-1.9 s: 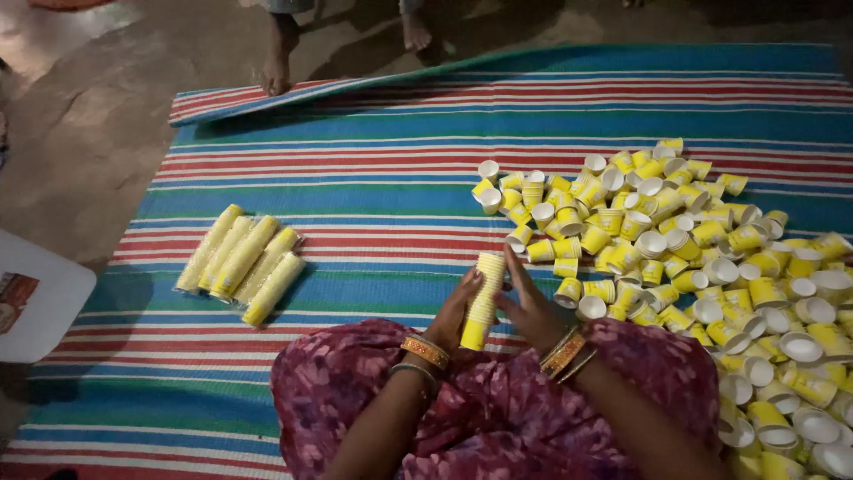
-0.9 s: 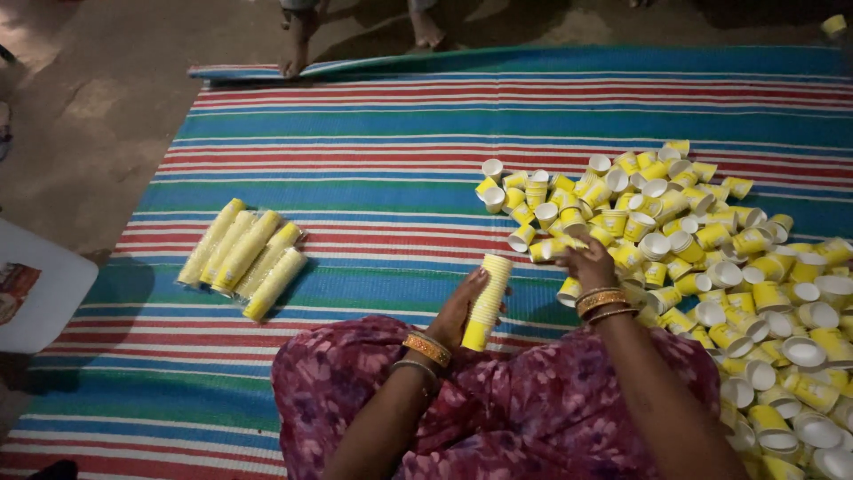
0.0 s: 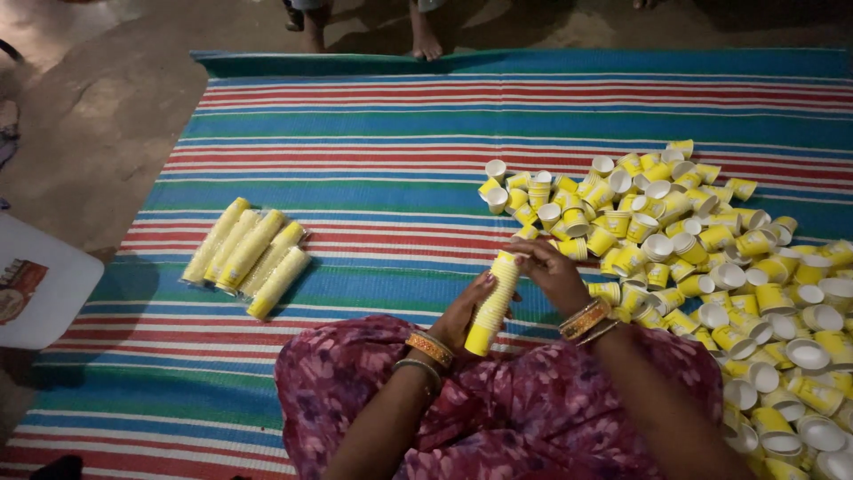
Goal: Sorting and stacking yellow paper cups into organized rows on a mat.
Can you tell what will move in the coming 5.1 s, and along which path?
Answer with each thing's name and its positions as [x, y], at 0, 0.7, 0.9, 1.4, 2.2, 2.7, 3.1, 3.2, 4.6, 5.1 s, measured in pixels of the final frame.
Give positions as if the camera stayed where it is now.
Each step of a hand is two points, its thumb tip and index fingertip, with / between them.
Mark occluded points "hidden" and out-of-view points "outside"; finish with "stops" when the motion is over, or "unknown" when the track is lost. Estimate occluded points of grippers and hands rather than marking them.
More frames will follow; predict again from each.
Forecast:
yellow paper cup: [546, 252] [546, 252] [546, 252] [546, 252] [533, 270] [534, 269] [540, 299] [549, 296] stops
left hand: [493, 277]/[508, 269] [486, 274]/[502, 264] [483, 272]/[495, 260] [476, 268]/[492, 260] [478, 269]/[495, 261] [481, 272]/[498, 265] [484, 273]/[501, 264] [486, 274]/[501, 265] [489, 278]/[491, 259] [470, 266]/[495, 267]
right hand: [517, 262]/[505, 252] [494, 282]/[511, 242] [490, 286]/[509, 247] [520, 257]/[531, 238] [540, 269]/[546, 256] [539, 273]/[546, 277] [532, 284]/[551, 285] [536, 272]/[550, 275] [522, 274]/[525, 247] [516, 267]/[506, 242]

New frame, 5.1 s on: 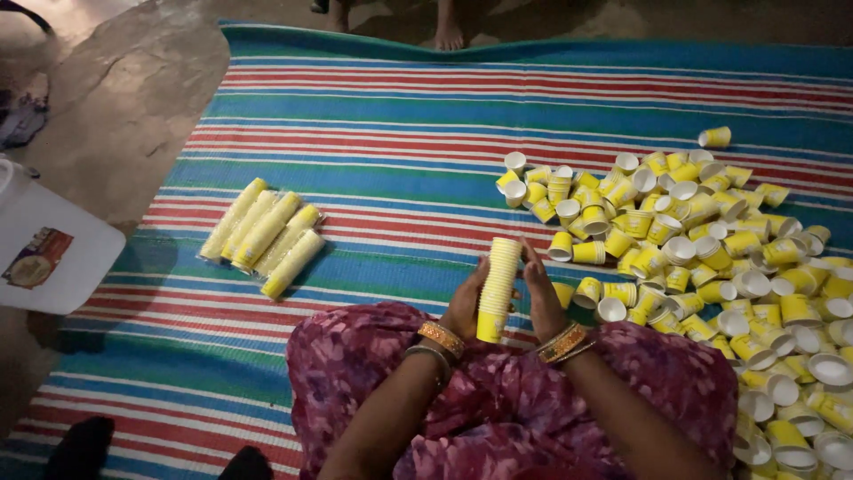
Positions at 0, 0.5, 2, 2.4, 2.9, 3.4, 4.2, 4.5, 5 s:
stack of yellow paper cups: [497, 291] [458, 264] [469, 266] [478, 268] [497, 287] [502, 296] [488, 291] [480, 278] [454, 258]
clear plastic sleeve: hidden hidden hidden hidden [583, 297] [545, 304] [532, 300] [523, 279] [492, 244]
left hand: [484, 259]/[509, 260] [436, 240]/[462, 241] [447, 241]/[472, 241] [455, 243]/[482, 246] [483, 248]/[520, 244] [497, 265]/[517, 277] [482, 261]/[509, 263] [469, 249]/[495, 249] [434, 233]/[457, 222]
right hand: [531, 262]/[522, 235] [513, 348]/[509, 337] unknown

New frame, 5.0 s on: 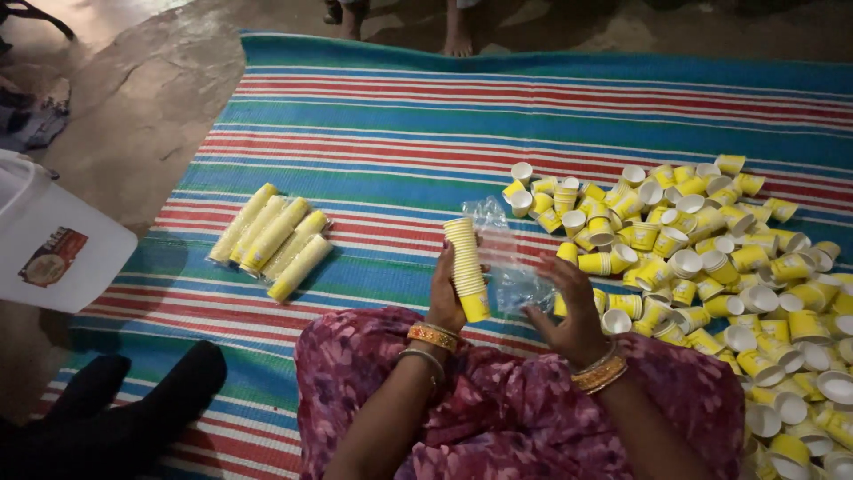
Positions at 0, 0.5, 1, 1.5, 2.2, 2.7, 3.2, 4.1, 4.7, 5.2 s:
stack of yellow paper cups: [467, 271] [459, 269] [489, 285] [502, 325] [515, 293] [496, 308] [549, 297] [514, 324] [514, 310] [532, 303]
clear plastic sleeve: [505, 259] [498, 253] [527, 284] [551, 351] [523, 292] [510, 268] [481, 274] [482, 259] [494, 247] [523, 263]
left hand: [448, 246]/[470, 235] [439, 246]/[462, 237] [489, 260]/[499, 263] [520, 292]/[527, 294] [458, 250]/[503, 263] [457, 257]/[485, 250] [445, 248]/[445, 241] [481, 261]/[443, 238] [496, 269]/[500, 260] [510, 285]/[515, 280]
right hand: [523, 310]/[543, 268] [536, 296]/[536, 282] [539, 304]/[524, 246] [525, 334]/[500, 287] [525, 310]/[519, 288] [485, 311]/[491, 266] [550, 288]/[548, 257] [504, 325]/[515, 289] [501, 311]/[523, 286] [522, 297]/[544, 270]

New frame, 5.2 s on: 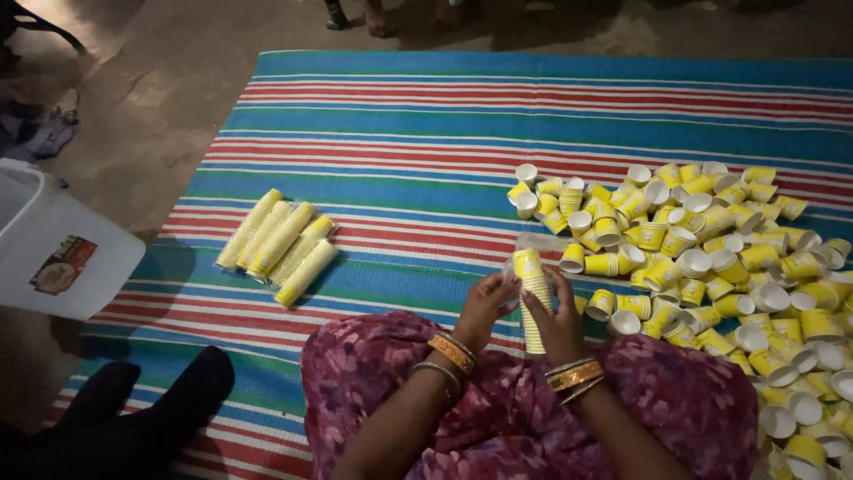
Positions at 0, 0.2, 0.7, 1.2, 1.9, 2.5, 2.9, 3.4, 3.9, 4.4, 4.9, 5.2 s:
stack of yellow paper cups: [534, 300] [538, 298] [538, 295] [524, 298] [508, 294] [505, 287] [519, 286] [530, 282] [517, 287] [528, 279] [520, 276] [517, 277]
clear plastic sleeve: [525, 261] [527, 258] [517, 256] [520, 265] [520, 264] [513, 260] [503, 256] [489, 254] [492, 259] [500, 242] [511, 249] [512, 255]
left hand: [513, 283]/[518, 278] [515, 284]/[502, 265] [518, 285]/[522, 286] [518, 284]/[526, 280] [499, 276]/[513, 279] [495, 274]/[494, 281] [503, 278]/[496, 281] [528, 292]/[520, 293] [518, 286]/[512, 280] [495, 272]/[496, 270] [531, 291]/[528, 285] [528, 294]/[527, 294]
right hand: [525, 294]/[546, 267] [538, 289]/[547, 270] [545, 283]/[547, 268] [521, 290]/[536, 273] [523, 295]/[528, 288] [503, 337]/[518, 293] [527, 313]/[536, 290] [556, 297]/[558, 287] [536, 308]/[546, 293] [544, 297]/[547, 282] [533, 303]/[534, 302] [531, 307]/[542, 290]

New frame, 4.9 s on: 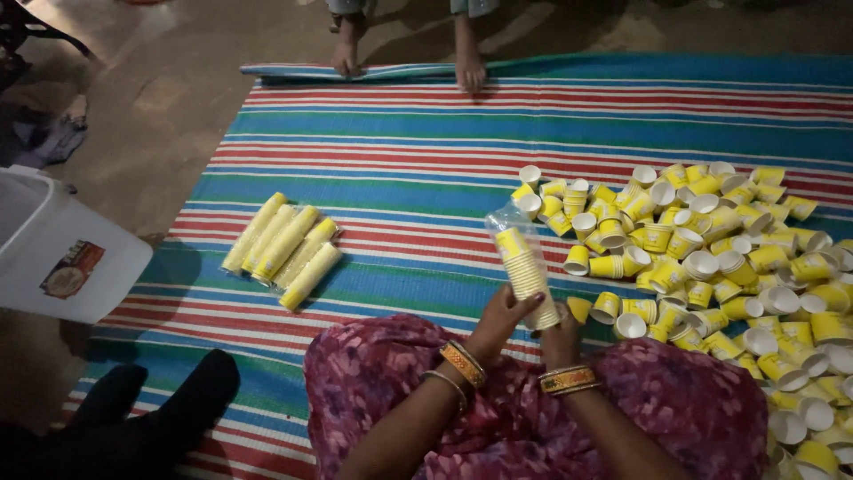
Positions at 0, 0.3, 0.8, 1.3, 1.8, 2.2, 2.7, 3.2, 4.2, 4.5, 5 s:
stack of yellow paper cups: [526, 277] [524, 278] [530, 278] [543, 280] [535, 281] [534, 299] [531, 301] [527, 298] [530, 291] [532, 295] [536, 300]
clear plastic sleeve: [517, 251] [519, 257] [532, 267] [543, 274] [535, 279] [534, 301] [531, 304] [527, 303] [529, 295] [530, 301] [533, 305]
left hand: [538, 293]/[535, 287] [535, 296]/[534, 296] [537, 300]/[532, 302] [542, 305]/[532, 312] [537, 302]/[526, 293] [534, 300]/[530, 286] [514, 285]/[520, 282] [519, 294]/[519, 292] [526, 305]/[528, 289] [529, 311]/[523, 285] [529, 310]/[531, 290]
right hand: [540, 305]/[541, 304] [538, 309]/[550, 292] [543, 309]/[547, 290] [555, 314]/[546, 277] [546, 309]/[552, 287] [542, 303]/[552, 288] [556, 293]/[557, 283] [540, 300]/[542, 287] [534, 311]/[534, 292] [537, 310]/[537, 298] [536, 318]/[535, 300]

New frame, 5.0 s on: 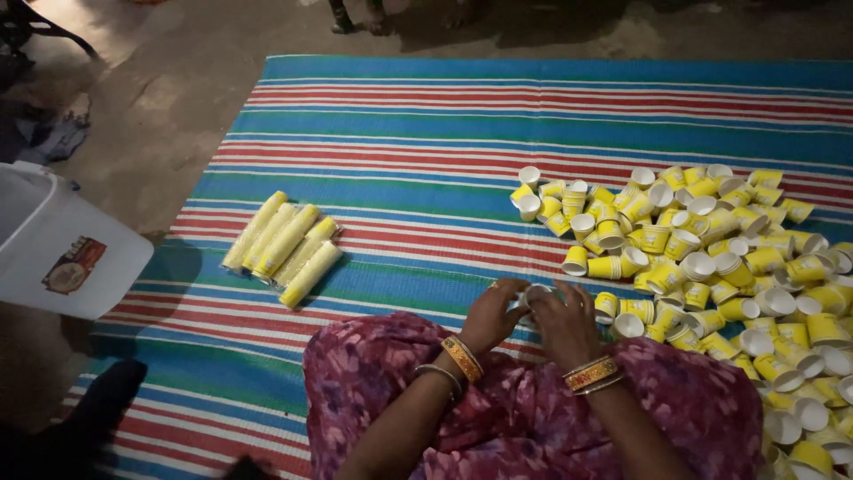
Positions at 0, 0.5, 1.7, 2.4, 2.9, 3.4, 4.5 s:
stack of yellow paper cups: [534, 299] [534, 296] [517, 310] [402, 230] [321, 277] stops
clear plastic sleeve: [532, 304] [531, 302] [515, 315] [403, 233] [321, 277] stops
left hand: [528, 309]/[530, 288] [527, 303]/[528, 295] [532, 300]/[528, 283] [399, 223]/[404, 208] [334, 287]/[316, 260] [326, 285]/[324, 258] [332, 302]/[325, 280]
right hand: [534, 317]/[533, 299] [538, 310]/[533, 297] [553, 284]/[545, 277] [561, 276]/[558, 260] [549, 282]/[547, 266] [550, 280]/[549, 267] [551, 287]/[551, 272]

